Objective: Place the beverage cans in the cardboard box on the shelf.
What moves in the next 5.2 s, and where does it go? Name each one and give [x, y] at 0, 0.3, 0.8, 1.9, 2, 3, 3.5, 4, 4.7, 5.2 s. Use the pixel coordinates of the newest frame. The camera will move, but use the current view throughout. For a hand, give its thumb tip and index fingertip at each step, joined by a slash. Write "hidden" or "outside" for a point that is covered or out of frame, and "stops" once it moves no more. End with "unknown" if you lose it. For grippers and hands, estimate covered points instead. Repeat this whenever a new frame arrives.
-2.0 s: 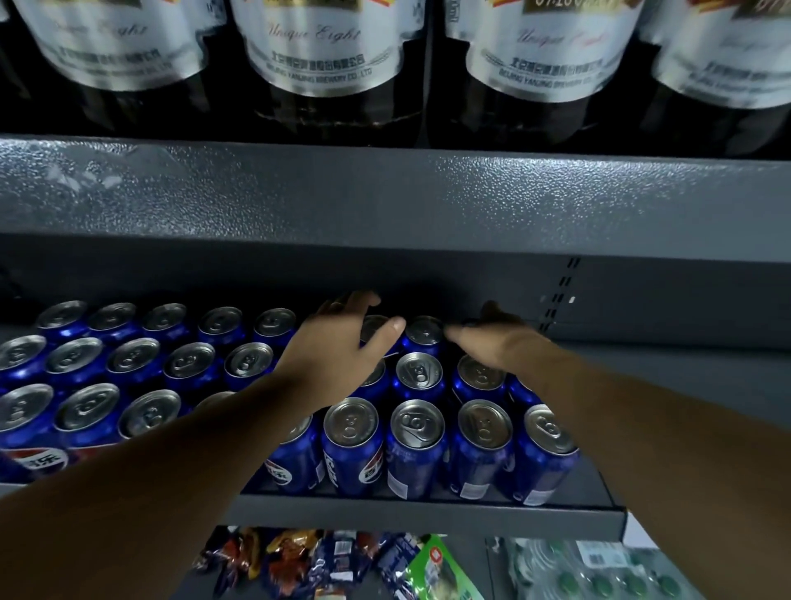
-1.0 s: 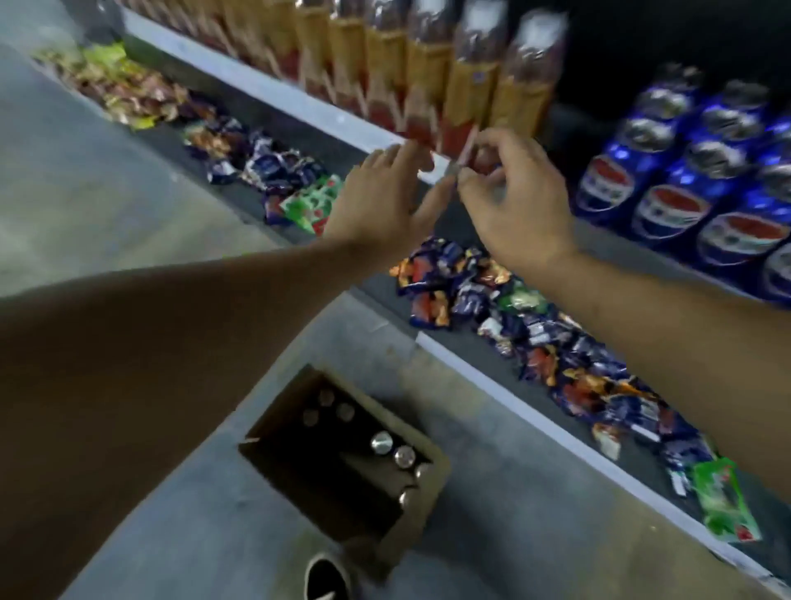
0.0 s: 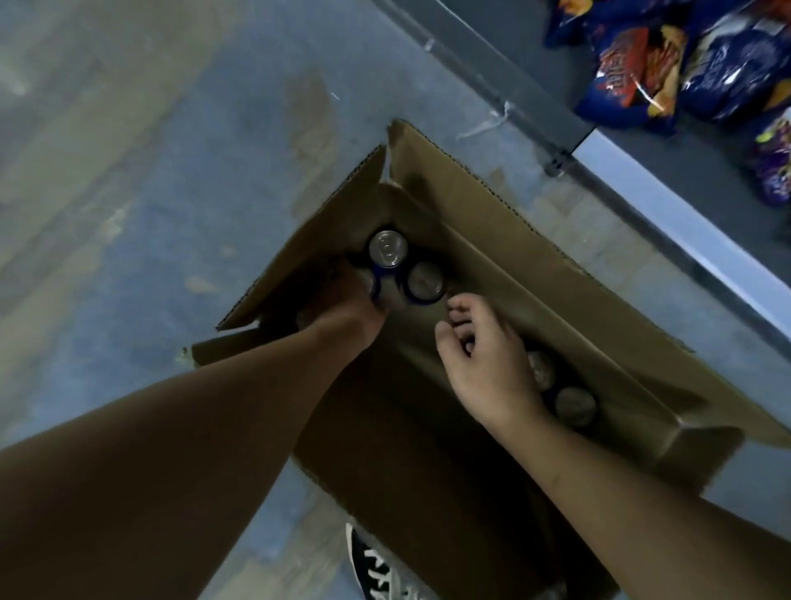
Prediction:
left hand: [389, 301]/[352, 268] [377, 302]/[349, 262] [374, 280]/[340, 230] unknown
right hand: [436, 324]/[444, 301] [435, 324]/[441, 305] [465, 290]/[470, 259] unknown

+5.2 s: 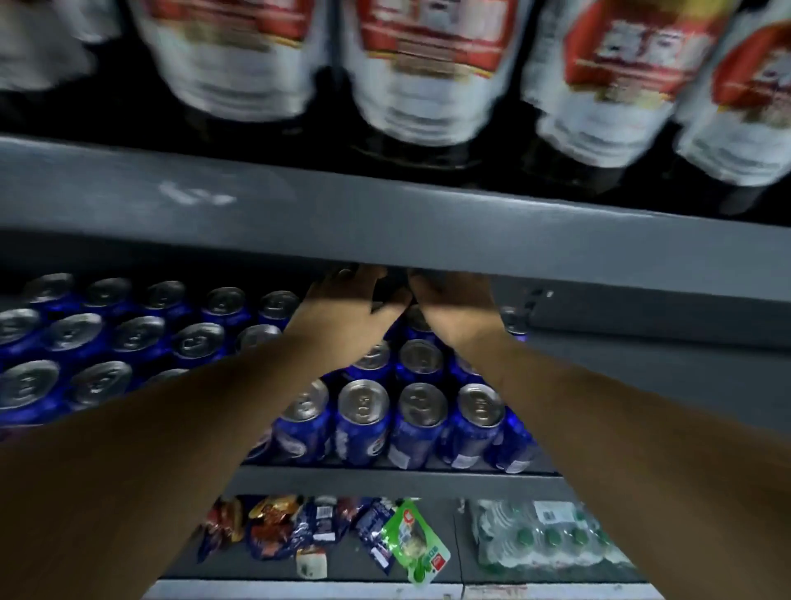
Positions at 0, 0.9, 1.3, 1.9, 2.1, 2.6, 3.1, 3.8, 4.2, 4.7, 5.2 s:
blue Pepsi can: hidden outside outside outside outside outside outside outside [295, 496] [765, 419] [640, 412]
left hand: [410, 292]/[389, 284] outside outside outside outside outside outside outside [338, 576]/[312, 410] outside/[738, 382] [656, 439]/[643, 378]
right hand: [411, 271]/[413, 278] outside outside outside outside outside outside outside [450, 527]/[478, 446] outside [720, 425]/[707, 412]

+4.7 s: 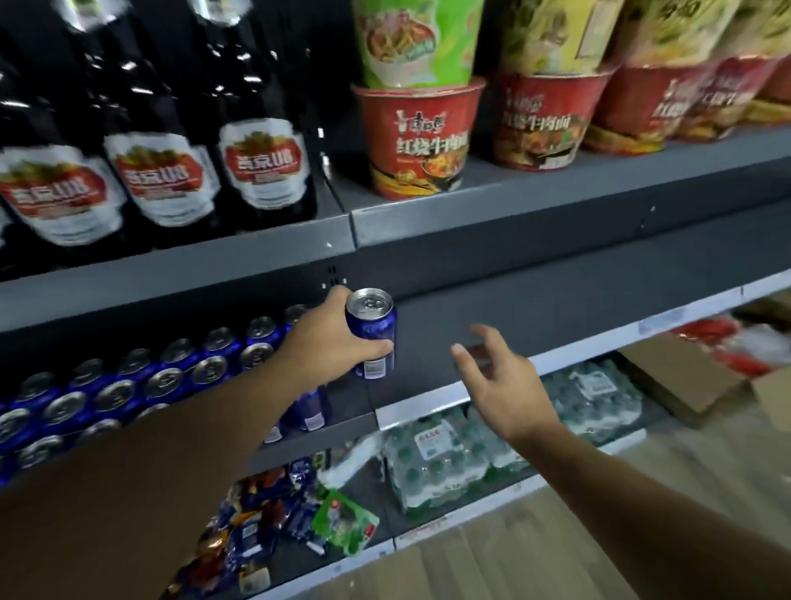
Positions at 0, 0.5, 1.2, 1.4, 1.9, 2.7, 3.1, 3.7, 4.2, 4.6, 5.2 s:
blue Pepsi can: [372, 332] [355, 351] [349, 386] [350, 381] stops
left hand: [393, 346]/[363, 313] [367, 366]/[359, 327] [361, 397]/[345, 352] [359, 396]/[344, 355] [359, 394]/[344, 343] [308, 412]/[287, 376] [58, 552]/[43, 536] outside outside outside outside
right hand: [455, 347]/[463, 330] [403, 341]/[411, 334] [380, 358]/[387, 353] [381, 357]/[389, 352] [377, 364]/[384, 360] [320, 398]/[329, 389] [94, 536]/[120, 508] outside outside outside outside

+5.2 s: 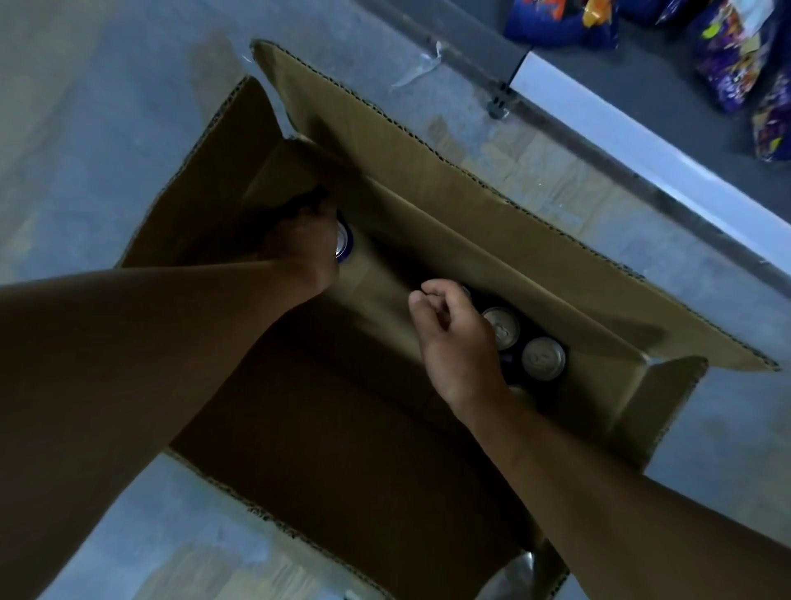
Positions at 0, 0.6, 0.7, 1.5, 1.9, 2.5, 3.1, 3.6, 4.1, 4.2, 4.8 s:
blue Pepsi can: [339, 239] [368, 146] hidden hidden hidden hidden hidden hidden hidden hidden hidden
left hand: [328, 264]/[322, 202] [401, 184]/[343, 76] unknown
right hand: [416, 292]/[419, 282] outside/[615, 2] unknown

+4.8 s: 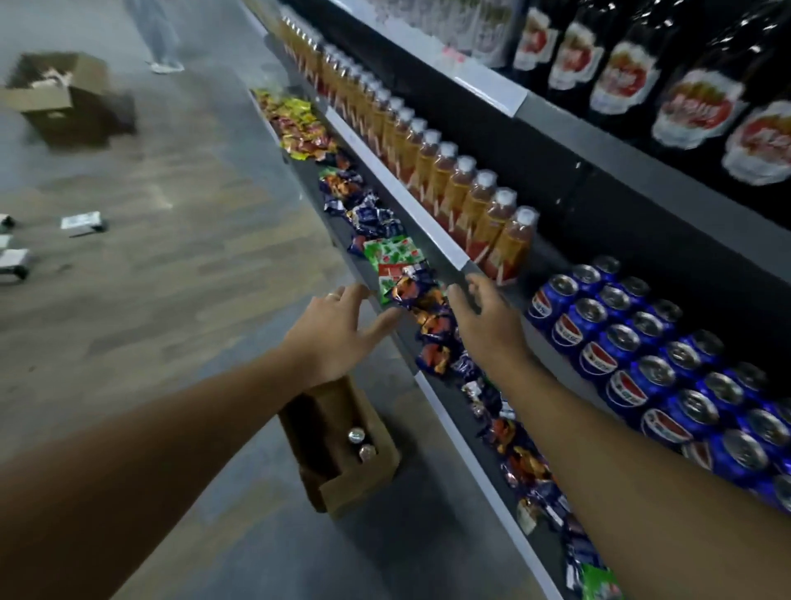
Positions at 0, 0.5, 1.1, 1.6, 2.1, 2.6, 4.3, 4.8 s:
blue Pepsi can: [356, 437] [356, 437] [356, 437] [358, 438] [345, 399] [405, 270] outside outside
left hand: [402, 309]/[370, 291] [335, 347]/[319, 338] [354, 424]/[350, 408] [355, 442]/[362, 421] [347, 408]/[348, 394] [414, 280]/[409, 272] outside outside
right hand: [454, 283]/[463, 275] [374, 327]/[385, 320] [354, 423]/[361, 416] [352, 424]/[366, 419] [343, 409]/[363, 393] [397, 293]/[423, 267] outside outside

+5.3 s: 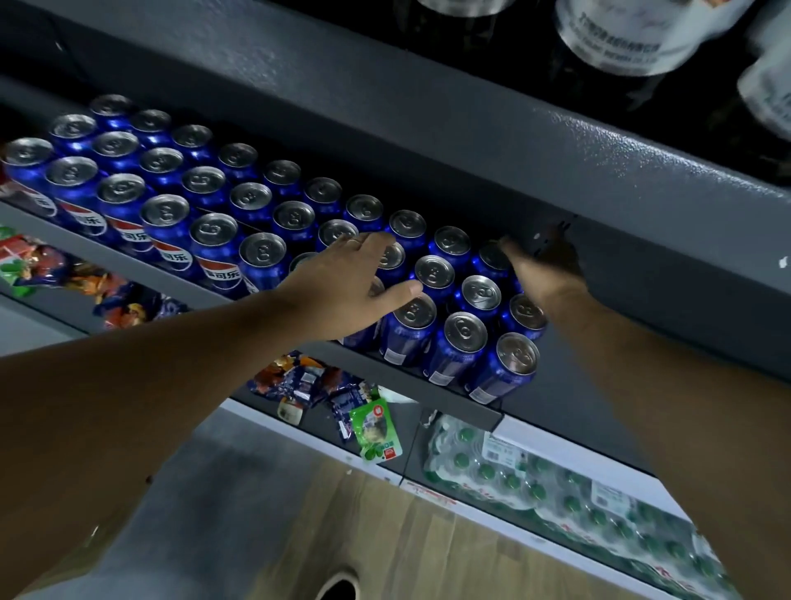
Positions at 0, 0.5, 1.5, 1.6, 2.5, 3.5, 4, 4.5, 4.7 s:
blue Pepsi can: [67, 481] [67, 481] [67, 481] [67, 481] [70, 478] outside outside [146, 318] [400, 384]
left hand: [417, 284]/[397, 233] [245, 266]/[225, 206] outside outside [75, 488]/[73, 462] outside outside [103, 327]/[204, 233] [304, 336]/[349, 231]
right hand: [506, 236]/[531, 238] [361, 201]/[410, 185] outside outside [36, 486]/[73, 459] outside outside [142, 331]/[184, 278] [366, 380]/[450, 344]

